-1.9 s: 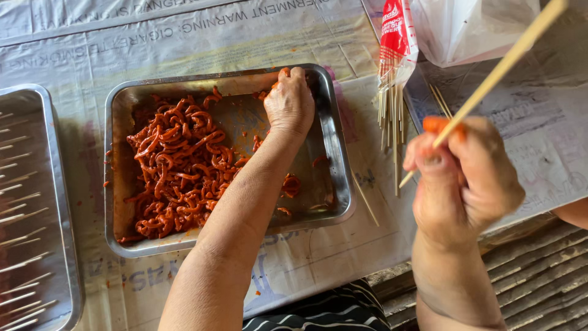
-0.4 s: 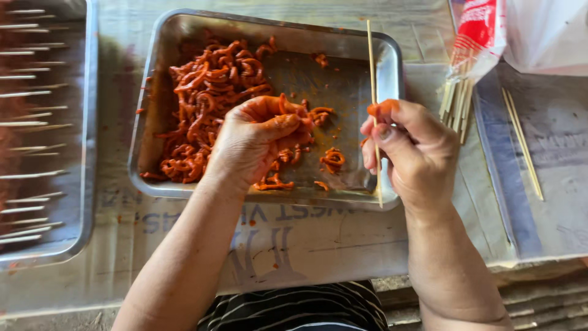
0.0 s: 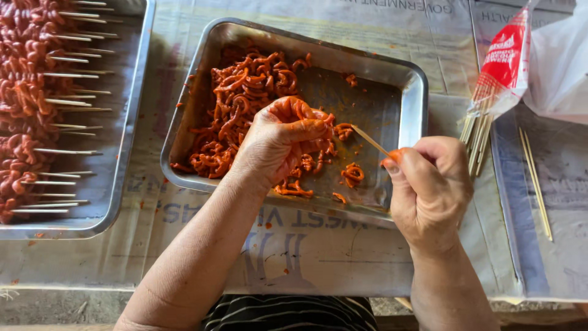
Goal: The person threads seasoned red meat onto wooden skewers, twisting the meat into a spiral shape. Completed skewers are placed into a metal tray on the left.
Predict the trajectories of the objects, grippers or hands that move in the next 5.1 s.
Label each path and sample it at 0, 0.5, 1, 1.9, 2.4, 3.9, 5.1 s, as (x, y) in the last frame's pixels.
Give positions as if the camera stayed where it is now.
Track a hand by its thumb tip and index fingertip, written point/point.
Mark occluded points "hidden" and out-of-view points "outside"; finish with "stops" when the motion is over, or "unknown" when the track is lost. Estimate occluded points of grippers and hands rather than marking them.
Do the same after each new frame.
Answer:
wooden skewer: (379, 147) (345, 146) (346, 146) (344, 143) (343, 141) (345, 147) (399, 89)
short red meat piece: (323, 120) (291, 100) (296, 100) (324, 103) (323, 104) (322, 114) (399, 77)
left hand: (319, 121)/(310, 115) (305, 105)/(306, 95) (310, 106)/(309, 96) (318, 103)/(325, 101) (318, 101)/(322, 108) (315, 104)/(323, 107) (263, 89)/(238, 59)
right hand: (387, 159)/(394, 157) (361, 166)/(360, 164) (363, 164)/(360, 160) (355, 157)/(354, 155) (355, 159)/(353, 153) (360, 160)/(355, 154) (412, 123)/(410, 124)

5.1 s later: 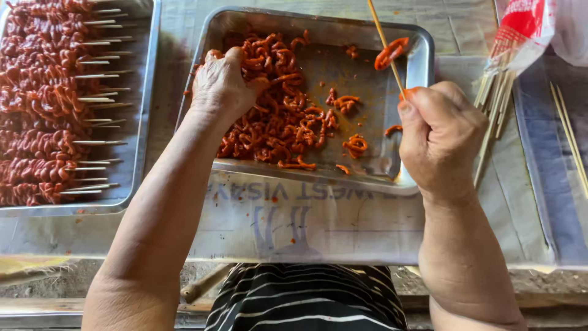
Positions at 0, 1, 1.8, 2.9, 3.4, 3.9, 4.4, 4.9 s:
wooden skewer: (393, 66) (412, 70) (394, 66) (358, 102) (346, 114) (343, 118) (340, 116) (325, 131)
short red meat piece: (391, 53) (410, 54) (393, 59) (357, 99) (344, 113) (342, 117) (341, 115) (324, 130)
left hand: (265, 84)/(238, 57) (250, 159)/(248, 113) (288, 60)/(292, 66) (273, 85)/(278, 68) (273, 93)/(278, 81) (281, 105)/(279, 90) (254, 119)/(257, 119) (267, 93)/(271, 86)
right hand: (410, 100)/(408, 101) (425, 100)/(423, 101) (412, 105)/(410, 105) (377, 131)/(377, 125) (367, 138)/(367, 135) (362, 140)/(363, 139) (363, 141)/(362, 137) (348, 153)/(345, 147)

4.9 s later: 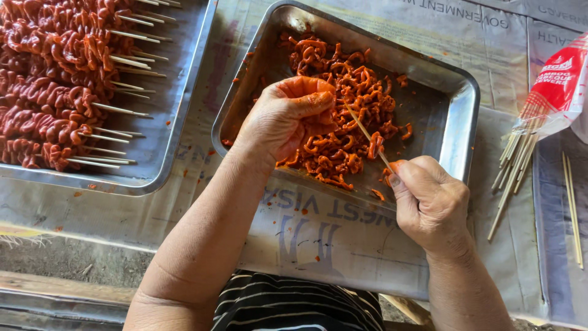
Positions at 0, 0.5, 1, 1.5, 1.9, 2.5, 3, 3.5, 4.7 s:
wooden skewer: (376, 146) (372, 149) (371, 149) (367, 145) (379, 131) (369, 142) (368, 145) (371, 141) (365, 151)
short red meat piece: (375, 145) (370, 147) (369, 147) (365, 141) (380, 133) (367, 141) (366, 143) (371, 141) (361, 145)
long red meat strand: (329, 112) (332, 114) (333, 116) (340, 118) (346, 108) (341, 108) (343, 116) (340, 110) (342, 122)
left hand: (324, 95)/(327, 88) (330, 93)/(335, 91) (330, 94)/(335, 92) (336, 98)/(341, 95) (342, 102)/(339, 113) (331, 87)/(338, 89) (341, 97)/(345, 95) (330, 101)/(337, 94) (341, 108)/(340, 95)
right hand: (394, 173)/(395, 167) (392, 174)/(390, 168) (390, 174)/(389, 168) (383, 171)/(381, 163) (391, 162)/(393, 156) (385, 170)/(385, 165) (389, 172)/(385, 164) (391, 168)/(391, 161) (383, 174)/(381, 170)

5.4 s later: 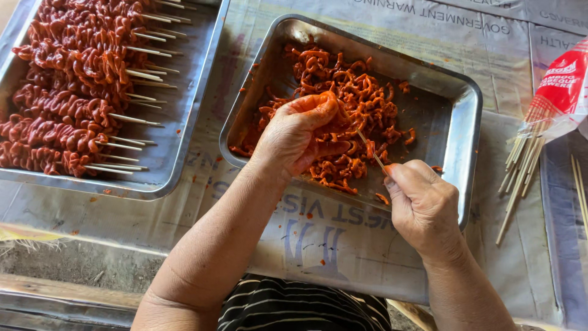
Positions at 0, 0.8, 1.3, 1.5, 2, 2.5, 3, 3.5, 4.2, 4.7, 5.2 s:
long red meat strand: (342, 120) (353, 122) (349, 123) (347, 125) (344, 133) (346, 132) (358, 117) (348, 125) (352, 126) (364, 121) (350, 126)
left hand: (330, 101)/(337, 100) (336, 107)/(339, 103) (331, 110)/(332, 104) (329, 107)/(329, 99) (333, 116)/(333, 105) (341, 119)/(337, 109) (345, 110)/(340, 104) (328, 100)/(333, 96) (335, 112)/(340, 103) (347, 116)/(356, 93) (329, 104)/(333, 96)

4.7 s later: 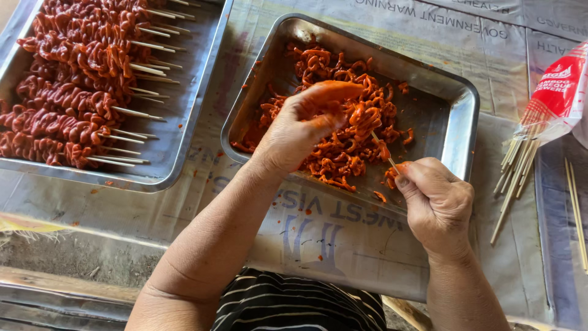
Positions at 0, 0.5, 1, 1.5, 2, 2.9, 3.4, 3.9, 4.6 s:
wooden skewer: (381, 147) (372, 149) (369, 151) (368, 152) (383, 135) (370, 149) (372, 149) (369, 148) (367, 149)
short red meat piece: (382, 149) (372, 150) (369, 151) (366, 150) (385, 137) (370, 151) (374, 152) (370, 151) (368, 151)
long red meat strand: (365, 120) (351, 124) (349, 129) (347, 131) (369, 110) (349, 125) (353, 119) (351, 122) (349, 125)
left hand: (348, 115)/(357, 91) (331, 103)/(335, 94) (338, 114)/(338, 103) (343, 113)/(348, 110) (346, 116)/(353, 119) (335, 105)/(347, 107) (332, 101)/(344, 96) (335, 108)/(335, 99) (341, 112)/(341, 104)
right hand: (397, 175)/(398, 167) (397, 174)/(395, 170) (394, 175)/(391, 172) (389, 177)/(385, 170) (398, 167)/(398, 160) (394, 176)/(391, 169) stops

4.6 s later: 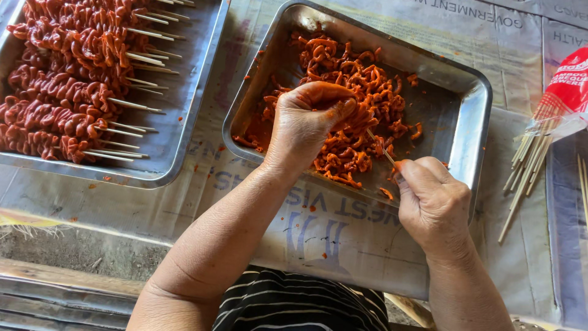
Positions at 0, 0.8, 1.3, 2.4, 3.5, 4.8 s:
wooden skewer: (379, 143) (379, 140) (379, 140) (382, 139) (546, 86) (472, 98)
short red meat piece: (379, 145) (379, 142) hidden hidden (544, 110) (471, 126)
long red meat strand: (360, 118) (362, 116) (368, 125) (370, 125) (545, 81) (472, 109)
left hand: (352, 103)/(352, 95) (356, 98)/(366, 96) (361, 106)/(367, 105) (365, 107)/(375, 106) (338, 98)/(338, 86) (310, 133)/(308, 135)
right hand: (402, 174)/(400, 166) (398, 170)/(397, 163) (395, 172)/(395, 166) (405, 169)/(405, 163) (538, 122)/(533, 125) (478, 139)/(479, 139)

